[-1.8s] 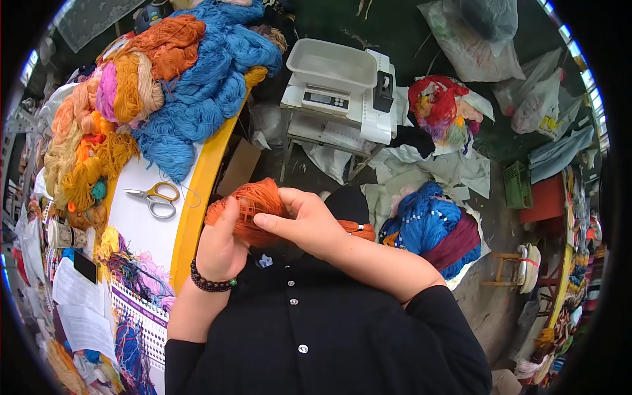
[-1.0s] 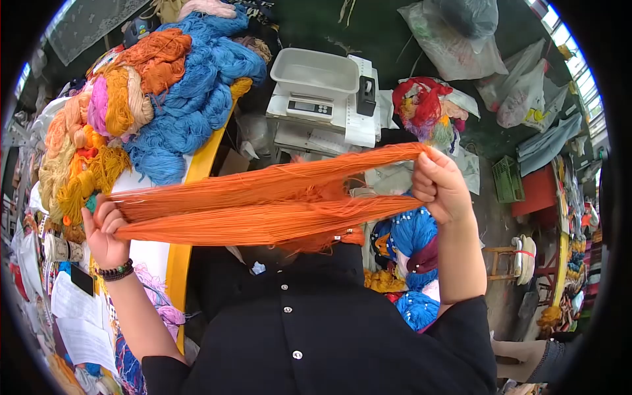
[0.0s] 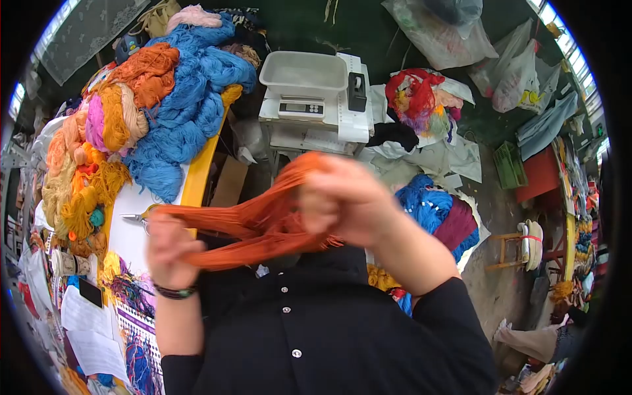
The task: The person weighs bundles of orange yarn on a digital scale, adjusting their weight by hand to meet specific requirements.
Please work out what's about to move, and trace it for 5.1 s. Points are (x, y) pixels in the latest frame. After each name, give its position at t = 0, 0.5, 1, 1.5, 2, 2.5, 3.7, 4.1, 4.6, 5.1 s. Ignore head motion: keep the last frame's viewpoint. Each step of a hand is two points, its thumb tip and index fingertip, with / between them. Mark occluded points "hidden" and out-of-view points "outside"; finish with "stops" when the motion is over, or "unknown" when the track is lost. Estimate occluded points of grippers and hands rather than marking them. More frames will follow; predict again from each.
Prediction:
orange yarn hank: (207, 237) (182, 220) (190, 247) (199, 217) (261, 233) (230, 227) (254, 157) (264, 136) (259, 155) (250, 193)
orange yarn hank: (291, 202) (376, 181) (450, 191) (506, 143) (372, 60) (310, 22) (304, 78) (304, 78) (304, 78) (298, 92)
small stand with digital scale and tray: (312, 116) (312, 116) (312, 116) (312, 116) (312, 116) (312, 116) (314, 117) (314, 118) (311, 137) (305, 131)
left hand: (150, 218)/(159, 217) (101, 218)/(99, 222) (89, 225)/(89, 231) (138, 167)/(144, 171) (229, 214)/(234, 223) (219, 211)/(223, 218) (253, 123)/(252, 124) (262, 113)/(263, 120) (256, 131)/(257, 138) (244, 187)/(249, 180)
right hand: (315, 180)/(313, 186) (484, 129)/(483, 137) (536, 152)/(534, 154) (539, 94)/(533, 94) outside outside (377, 127)/(372, 134) (372, 123)/(365, 128) (373, 141)/(366, 147) (306, 111)/(301, 98)

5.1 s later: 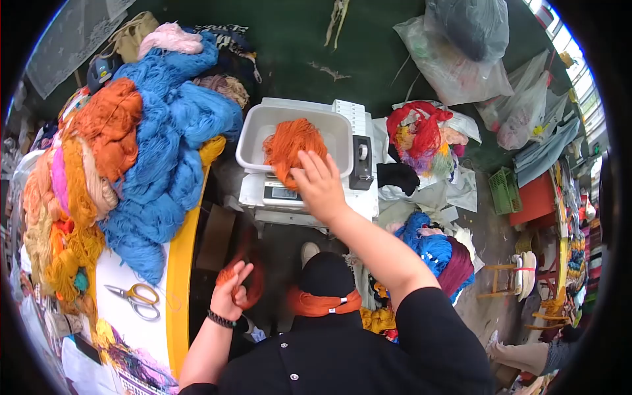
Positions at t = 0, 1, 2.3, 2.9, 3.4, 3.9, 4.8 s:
orange yarn hank: (242, 279) (206, 375) (162, 323) (151, 362) (247, 335) (233, 334) (217, 330)
orange yarn hank: (293, 146) (248, 342) (412, 263) (521, 241) (431, 213) (309, 78) (290, 160)
left hand: (235, 275)/(239, 262) (216, 367)/(239, 370) (75, 314)/(74, 317) (52, 344)/(59, 355) (210, 313)/(218, 325) (202, 318)/(208, 326) (234, 334)/(240, 314)
right hand: (306, 187)/(300, 171) (242, 375)/(233, 372) (538, 224)/(536, 226) (557, 215)/(554, 203) unknown

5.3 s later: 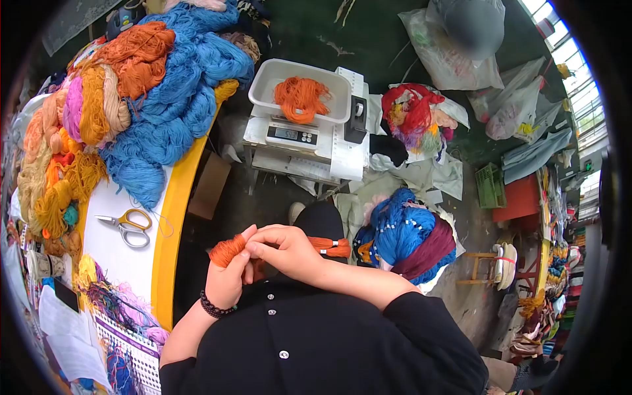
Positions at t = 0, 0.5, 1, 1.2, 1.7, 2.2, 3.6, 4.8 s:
orange yarn hank: (227, 250) (225, 246) (223, 241) (216, 241) (193, 246) (197, 275) (251, 245) (262, 220)
orange yarn hank: (301, 98) (301, 98) (301, 98) (293, 92) (299, 249) (225, 273) (298, 259) (293, 217)
left hand: (248, 253)/(252, 229) (241, 242)/(252, 232) (235, 239)/(244, 226) (228, 238)/(237, 226) (206, 242)/(215, 231) (219, 277)/(219, 251) (281, 250)/(283, 250) (261, 217)/(266, 222)
right hand: (254, 246)/(251, 250) (255, 245)/(254, 248) (294, 146)/(297, 120) (305, 118)/(299, 107) (355, 278)/(336, 228) (219, 277)/(228, 281) (290, 250)/(291, 252) (359, 149)/(358, 149)

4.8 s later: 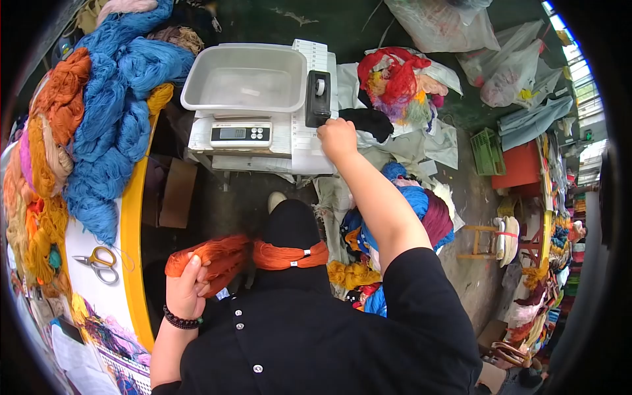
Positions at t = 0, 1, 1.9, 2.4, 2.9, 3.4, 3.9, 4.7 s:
orange yarn hank: (197, 260) (167, 311) (163, 328) (167, 332) (169, 311) (140, 304) (182, 307) (178, 280)
orange yarn hank: (225, 259) (169, 349) (162, 388) (167, 369) (174, 360) (230, 355) (279, 283) (455, 249)
orange yarn bundles with white labels: (290, 256) (290, 256) (290, 256) (290, 256) (290, 256) (290, 256) (290, 256) (463, 281)
small white label: hidden (193, 300) (195, 309) (196, 314) (197, 311) (171, 301) hidden hidden
left hand: (196, 257)/(203, 261) (190, 310)/(198, 311) (179, 324)/(195, 328) (195, 323)/(193, 321) (201, 319)/(203, 314) (151, 305)/(154, 294) (167, 294)/(175, 284) (124, 264)/(133, 256)
right hand: (325, 136)/(324, 136) (200, 312)/(183, 289) (197, 336)/(190, 337) (197, 314)/(195, 310) (205, 312)/(203, 309) (312, 269)/(290, 244) (366, 261)/(375, 237) (558, 256)/(564, 245)

